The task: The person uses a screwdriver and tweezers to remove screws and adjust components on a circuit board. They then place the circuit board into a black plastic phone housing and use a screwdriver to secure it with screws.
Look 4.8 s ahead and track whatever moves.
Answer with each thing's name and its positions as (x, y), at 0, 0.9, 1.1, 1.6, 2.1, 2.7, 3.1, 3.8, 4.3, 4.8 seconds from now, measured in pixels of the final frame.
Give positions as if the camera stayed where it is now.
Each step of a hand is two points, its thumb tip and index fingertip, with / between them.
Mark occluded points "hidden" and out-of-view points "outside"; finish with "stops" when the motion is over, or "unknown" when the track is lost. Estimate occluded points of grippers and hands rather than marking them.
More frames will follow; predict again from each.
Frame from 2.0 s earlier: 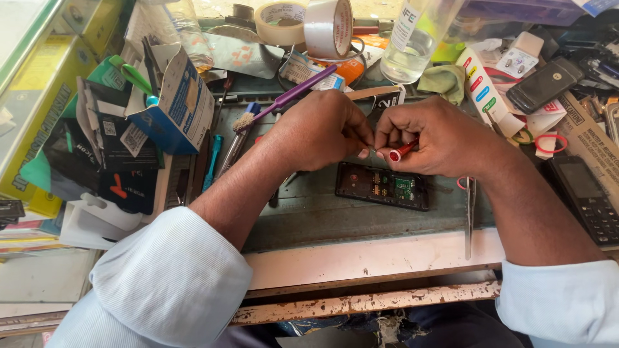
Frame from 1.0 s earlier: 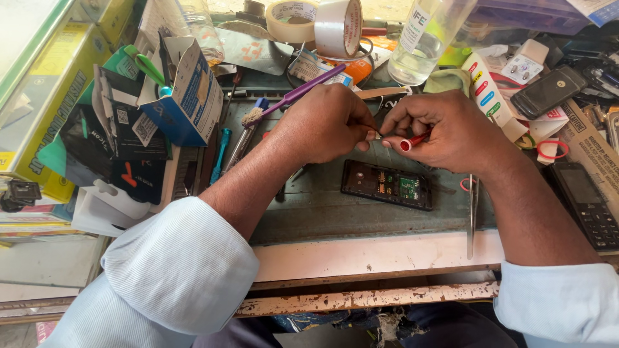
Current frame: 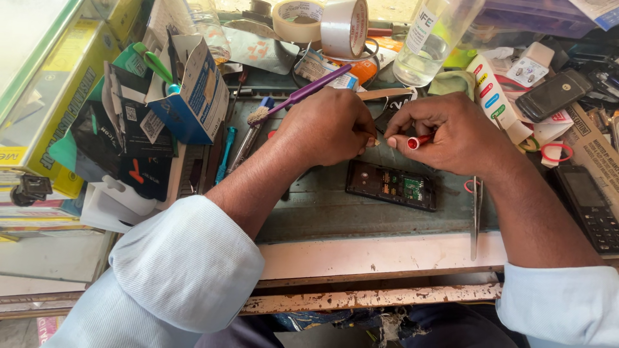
red precision screwdriver: (422, 140) (432, 132) (433, 130) (457, 88) (453, 89) (451, 90) (450, 85) (443, 81) (431, 95) (386, 145)
left hand: (367, 143)/(370, 139) (387, 130)/(384, 121) (387, 126)/(385, 117) (378, 120)/(388, 124) (378, 124)/(387, 128) (378, 125)/(387, 131) (376, 126)/(386, 131) (381, 124)/(388, 127) (356, 162)/(339, 151) (354, 173)/(343, 157)
right hand: (393, 145)/(392, 139) (399, 131)/(401, 118) (398, 130)/(400, 117) (467, 75)/(438, 90) (461, 81)/(448, 85) (457, 82)/(448, 86) (433, 93)/(459, 38) (431, 91)/(464, 18) (416, 105)/(445, 37) (380, 158)/(383, 99)

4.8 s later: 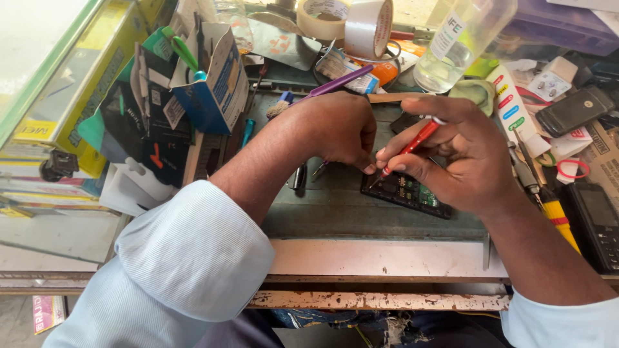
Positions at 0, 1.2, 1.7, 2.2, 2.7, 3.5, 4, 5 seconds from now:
red precision screwdriver: (408, 149) (395, 156) (393, 158) (398, 158) (393, 158) (452, 95) (444, 100) (434, 128)
left hand: (367, 174)/(358, 157) (365, 174)/(359, 157) (365, 175)/(359, 154) (365, 172)/(368, 155) (366, 173)/(364, 160) (366, 142)/(373, 139) (370, 140)/(371, 146) (381, 130)/(389, 129)
right hand: (400, 161)/(410, 102) (390, 170)/(390, 119) (389, 175)/(393, 118) (385, 177)/(383, 132) (386, 178)/(385, 126) (431, 105)/(475, 54) (422, 115)/(456, 60) (404, 147)/(410, 131)

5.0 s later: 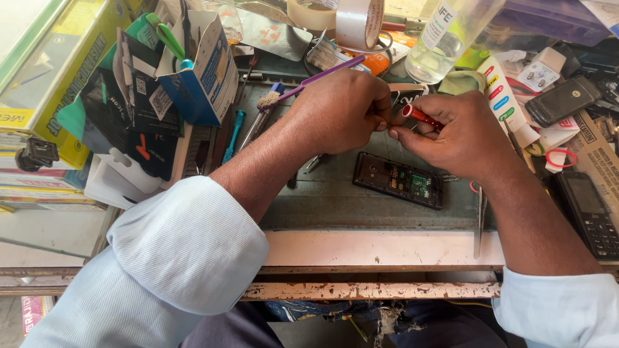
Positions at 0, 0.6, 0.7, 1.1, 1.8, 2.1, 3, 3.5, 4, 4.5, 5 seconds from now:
red precision screwdriver: (425, 118) (423, 120) (423, 120) (420, 120) (416, 124) (407, 133) (452, 95) (454, 94) (458, 93) stops
left hand: (373, 121)/(380, 119) (373, 120)/(379, 120) (372, 120)/(379, 119) (374, 126)/(375, 121) (374, 118)/(374, 116) (373, 122)/(372, 118) (378, 119)/(383, 127) (381, 115)/(385, 123) (380, 115)/(386, 123) (388, 113)/(387, 121) (391, 113)/(387, 121)
right hand: (396, 138)/(402, 121) (397, 138)/(401, 122) (397, 138)/(402, 123) (395, 138)/(402, 122) (391, 141)/(402, 129) (391, 144)/(394, 136) (460, 84)/(444, 96) (458, 90)/(449, 91) (462, 87)/(454, 89) stops

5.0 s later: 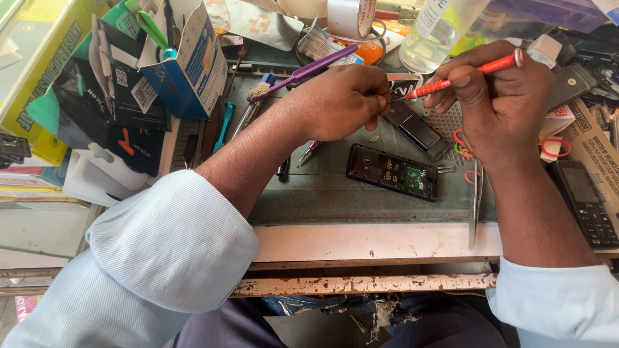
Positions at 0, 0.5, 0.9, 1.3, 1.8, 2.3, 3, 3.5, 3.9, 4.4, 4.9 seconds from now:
red precision screwdriver: (457, 79) (457, 76) (453, 75) (421, 98) (401, 101) (391, 103) (388, 102) (391, 104) (390, 106) (398, 99) (427, 91)
left hand: (385, 102)/(381, 111) (381, 103)/(381, 110) (357, 107)/(359, 110) (351, 149)/(339, 132) (346, 169)/(336, 148) (345, 170)/(332, 144) (346, 168)/(333, 144) (345, 169)/(333, 144) (346, 169)/(333, 144) (345, 168)/(333, 144) (370, 136)/(372, 129)
right hand: (457, 76)/(450, 75) (434, 78)/(448, 56) (433, 80)/(447, 44) (402, 108)/(434, 50) (383, 112)/(406, 61) (384, 112)/(396, 49) (379, 116)/(393, 51) (375, 115)/(389, 59) (379, 118)/(391, 63) (391, 102)/(410, 52) (412, 97)/(407, 80)

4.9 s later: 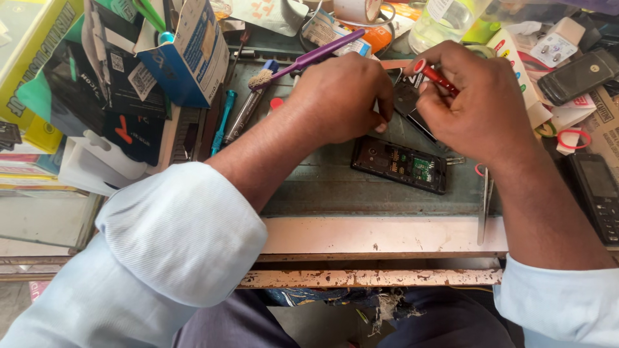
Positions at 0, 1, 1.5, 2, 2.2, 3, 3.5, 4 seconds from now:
red precision screwdriver: (438, 79) (406, 111) (406, 113) (408, 114) (411, 112) (434, 86) (485, 54) (483, 53)
left hand: (377, 126)/(379, 119) (369, 114)/(371, 109) (368, 122)/(367, 114) (364, 118)/(360, 111) (361, 118)/(361, 113) (399, 92)/(393, 86) (391, 74)/(390, 75) (386, 77)/(394, 79)
right hand: (421, 86)/(417, 67) (388, 132)/(399, 118) (391, 133)/(398, 119) (394, 131)/(401, 122) (397, 129)/(402, 122) (410, 94)/(411, 102) (508, 28)/(469, 67) (511, 47)/(471, 67)

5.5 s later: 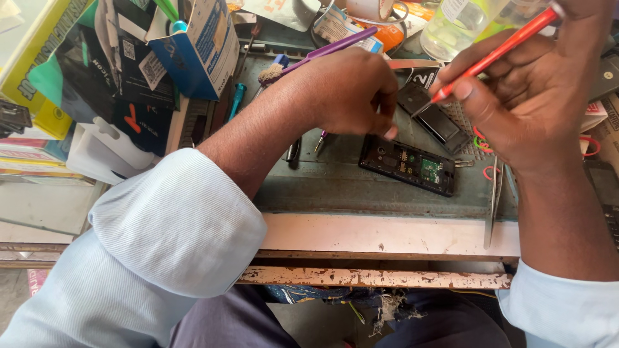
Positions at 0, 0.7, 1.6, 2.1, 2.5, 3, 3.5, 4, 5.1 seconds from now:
red precision screwdriver: (486, 61) (475, 88) (476, 85) (481, 68) (488, 64) (478, 70) (438, 97) (438, 97) (456, 98)
black phone housing with green circuit board: (406, 164) (407, 164) (405, 164) (404, 165) (404, 164) (394, 120) (378, 175) (378, 176) (384, 169)
left hand: (390, 133)/(379, 117) (373, 172)/(371, 133) (356, 120)/(357, 114) (374, 178)/(373, 136) (376, 164)/(379, 130) (377, 84)/(373, 80) (363, 143)/(354, 136) (365, 147)/(355, 139) (377, 136)/(384, 131)
right hand: (463, 79)/outside (457, 110)/(500, 19) (460, 98)/(504, 27) (460, 80)/(515, 18) (464, 79)/(523, 18) (459, 82)/(507, 21) (425, 111)/(449, 54) (427, 109)/(451, 53) (438, 116)/(471, 54)

